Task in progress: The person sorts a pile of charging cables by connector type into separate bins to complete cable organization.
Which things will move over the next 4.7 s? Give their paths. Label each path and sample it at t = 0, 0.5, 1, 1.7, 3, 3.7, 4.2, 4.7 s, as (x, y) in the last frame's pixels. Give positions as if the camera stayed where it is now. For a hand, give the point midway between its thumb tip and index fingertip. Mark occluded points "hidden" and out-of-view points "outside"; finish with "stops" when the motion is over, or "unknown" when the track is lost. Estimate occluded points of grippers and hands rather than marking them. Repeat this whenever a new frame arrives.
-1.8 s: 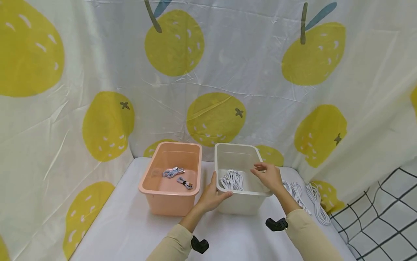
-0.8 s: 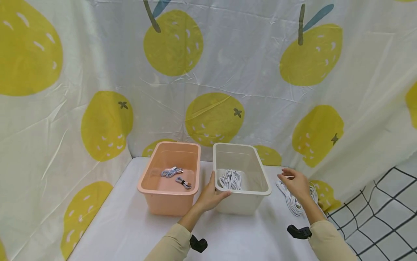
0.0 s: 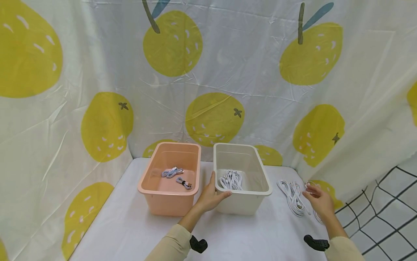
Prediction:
long white cable bundle: (314, 203) (314, 203) (314, 203) (313, 201) (300, 179) (286, 167) (274, 159) (259, 157)
right hand: (310, 190) (319, 206) (324, 218) (327, 221) (319, 193) (306, 177) (294, 169) (276, 164)

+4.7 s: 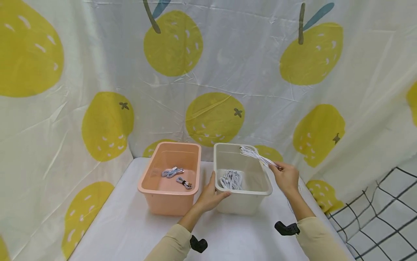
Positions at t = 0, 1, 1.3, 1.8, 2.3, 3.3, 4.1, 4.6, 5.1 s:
long white cable bundle: (259, 157) (253, 159) (243, 173) (239, 180) stops
right hand: (276, 164) (268, 164) (265, 163) (266, 165) (276, 168) (299, 182) (308, 202) (304, 208) (305, 208)

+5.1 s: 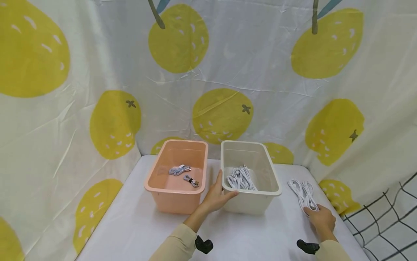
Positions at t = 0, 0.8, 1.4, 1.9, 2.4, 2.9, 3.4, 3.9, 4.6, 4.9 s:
coiled white charging cable: (309, 196) (313, 194) (309, 189) (305, 182) (299, 176) (296, 171) (290, 166) (282, 162) (260, 158) (249, 161)
right hand: (317, 210) (322, 204) (320, 198) (317, 190) (312, 186) (309, 180) (303, 175) (293, 170) (268, 164) (257, 164)

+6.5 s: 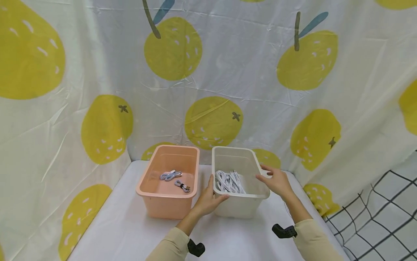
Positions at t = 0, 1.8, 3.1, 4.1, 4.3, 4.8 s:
looped white charging cable: (286, 204) (286, 204) (290, 201) (294, 187) (293, 182) (284, 172)
right hand: (264, 170) (299, 213) (302, 212) (304, 193) (304, 188) (296, 177)

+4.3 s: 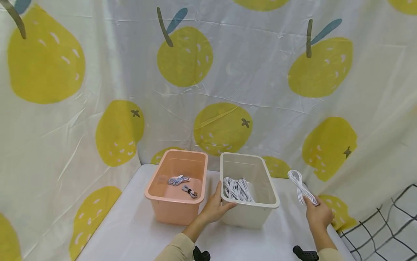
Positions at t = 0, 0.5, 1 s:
looped white charging cable: (302, 188) (293, 176) (278, 171)
right hand: (316, 198) (307, 186) (291, 179)

